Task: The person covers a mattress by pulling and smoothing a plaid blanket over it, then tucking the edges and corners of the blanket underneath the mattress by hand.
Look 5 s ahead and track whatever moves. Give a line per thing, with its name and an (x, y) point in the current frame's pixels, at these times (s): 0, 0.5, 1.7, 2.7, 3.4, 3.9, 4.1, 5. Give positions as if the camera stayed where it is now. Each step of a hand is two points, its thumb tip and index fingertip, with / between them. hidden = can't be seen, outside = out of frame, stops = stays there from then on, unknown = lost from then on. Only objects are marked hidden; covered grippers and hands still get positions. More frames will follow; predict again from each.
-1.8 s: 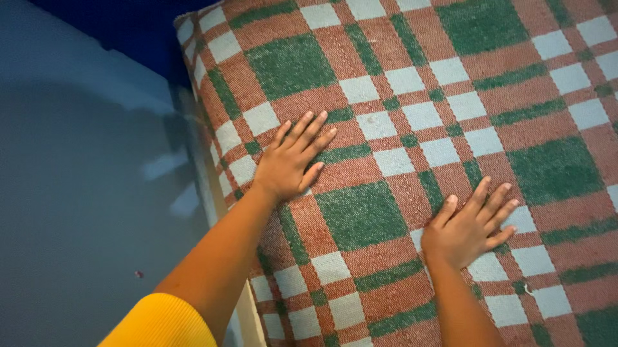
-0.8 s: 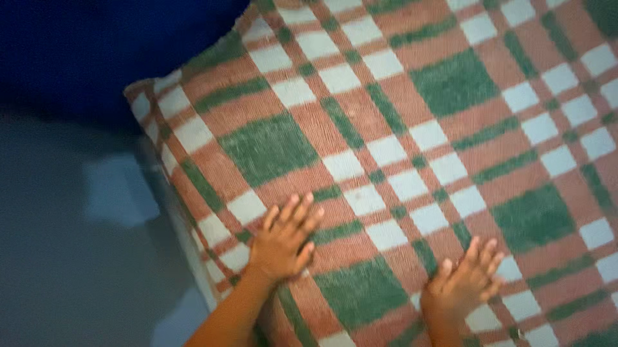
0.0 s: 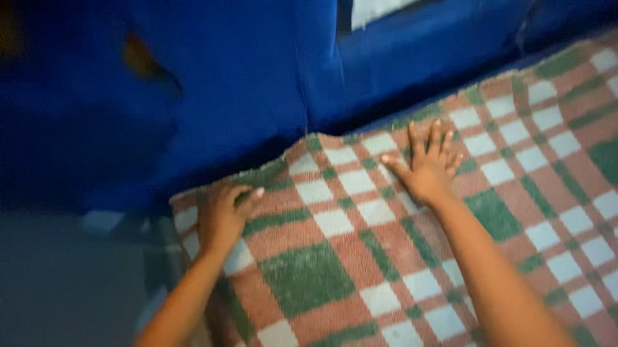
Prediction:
green, pink and white plaid blanket: (425, 231) (402, 228) (399, 244) (387, 245) outside stops
left hand: (264, 194)/(249, 191) (255, 185)/(247, 180) (262, 163)/(258, 181) (255, 164)/(255, 162) (266, 328)/(264, 303) unknown
right hand: (382, 160)/(412, 122) (387, 147)/(393, 137) (428, 106)/(444, 89) (442, 111)/(458, 92) outside unknown

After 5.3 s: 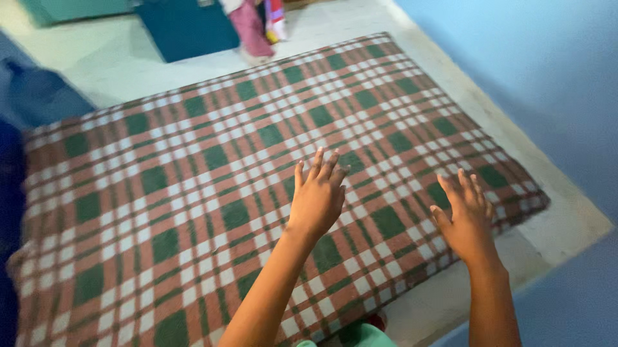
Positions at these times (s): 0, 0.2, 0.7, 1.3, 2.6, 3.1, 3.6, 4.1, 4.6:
left hand: (339, 188)/(346, 169) (375, 180)/(383, 163) (446, 148)/(447, 141) (463, 129)/(461, 121) outside outside outside outside outside
right hand: (432, 210)/(442, 177) (465, 214)/(481, 184) (520, 181)/(532, 156) (574, 163)/(582, 140) outside outside outside outside outside

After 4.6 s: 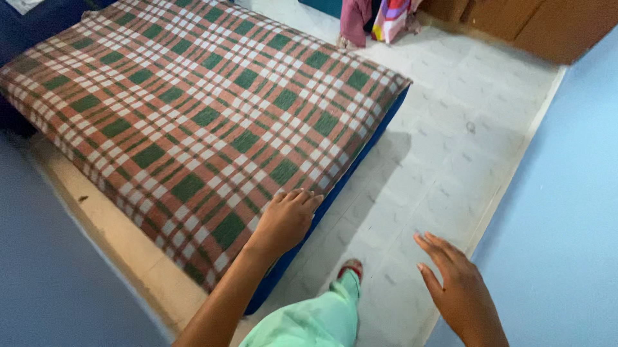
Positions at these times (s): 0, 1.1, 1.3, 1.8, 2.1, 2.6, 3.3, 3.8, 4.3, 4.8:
green, pink and white plaid blanket: (208, 106) (208, 106) (208, 106) (208, 106) (208, 106) (208, 106) (208, 106) (334, 96) (347, 67) (348, 77)
left hand: (312, 211)/(321, 193) (420, 96)/(412, 90) (427, 101)/(417, 96) (414, 63)/(404, 62) (438, 21)/(430, 18) (448, 2)/(442, 1) (428, 58)/(425, 59) (425, 67)/(422, 68) (405, 76)/(395, 75) (418, 86)/(411, 86)
right hand: (421, 264)/(418, 232) (470, 48)/(453, 36) (465, 51)/(444, 41) outside outside outside (424, 72)/(408, 74) (413, 80)/(407, 84) (420, 52)/(412, 51) (430, 59)/(421, 62)

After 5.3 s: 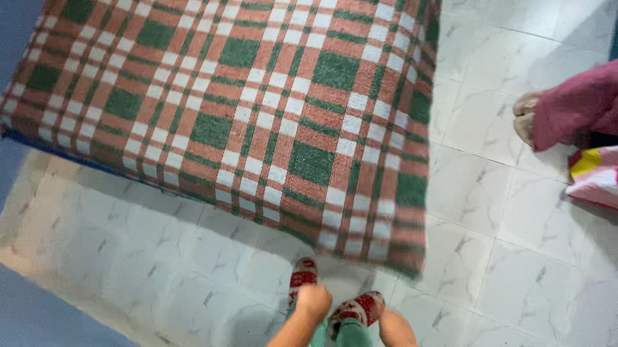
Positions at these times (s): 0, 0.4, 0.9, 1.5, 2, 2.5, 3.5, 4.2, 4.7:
left hand: (323, 297)/(323, 291) (300, 269)/(303, 266) (428, 155)/(438, 117) outside outside outside outside outside outside
right hand: (384, 313)/(377, 296) (428, 308)/(427, 287) outside outside outside outside outside outside outside

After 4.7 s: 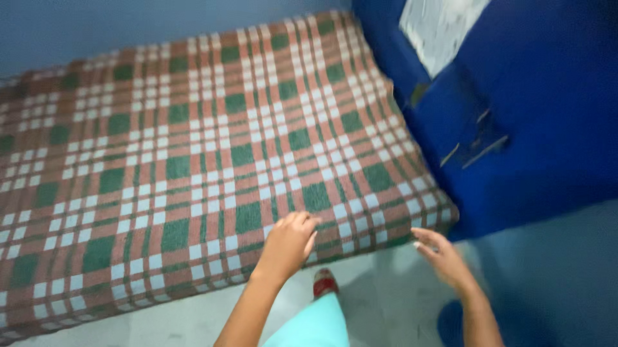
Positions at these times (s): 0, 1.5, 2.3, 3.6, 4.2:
green, pink and white plaid blanket: (208, 164) (333, 149) (89, 198) stops
left hand: (314, 236)/(316, 225) (430, 214)/(422, 200) (387, 253)/(380, 244) outside outside
right hand: (418, 248)/(416, 233) (452, 214)/(446, 200) (444, 230)/(441, 219) (134, 258)/(79, 244) outside

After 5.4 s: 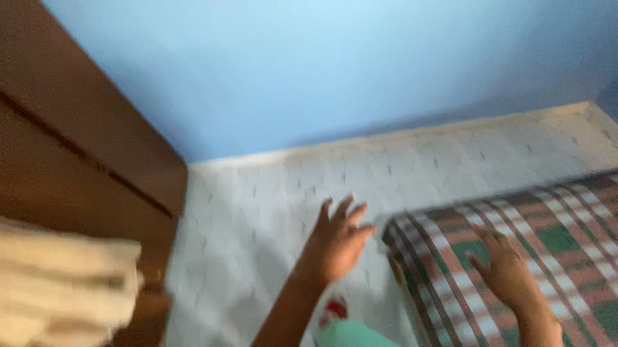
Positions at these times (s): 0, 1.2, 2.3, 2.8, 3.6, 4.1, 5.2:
green, pink and white plaid blanket: (526, 270) (526, 270) (526, 270) (526, 270) (526, 270) (490, 242) (501, 240)
left hand: (365, 241)/(373, 232) (408, 64)/(418, 68) (556, 107)/(564, 114) (603, 116)/(606, 124) (465, 170)/(460, 180) (437, 204)/(438, 214) (445, 204)/(447, 216)
right hand: (468, 258)/(477, 229) (442, 132)/(467, 121) (518, 184)/(544, 198) (524, 160)/(536, 180) (438, 187)/(441, 193) (409, 219)/(413, 223) (416, 210)/(427, 223)

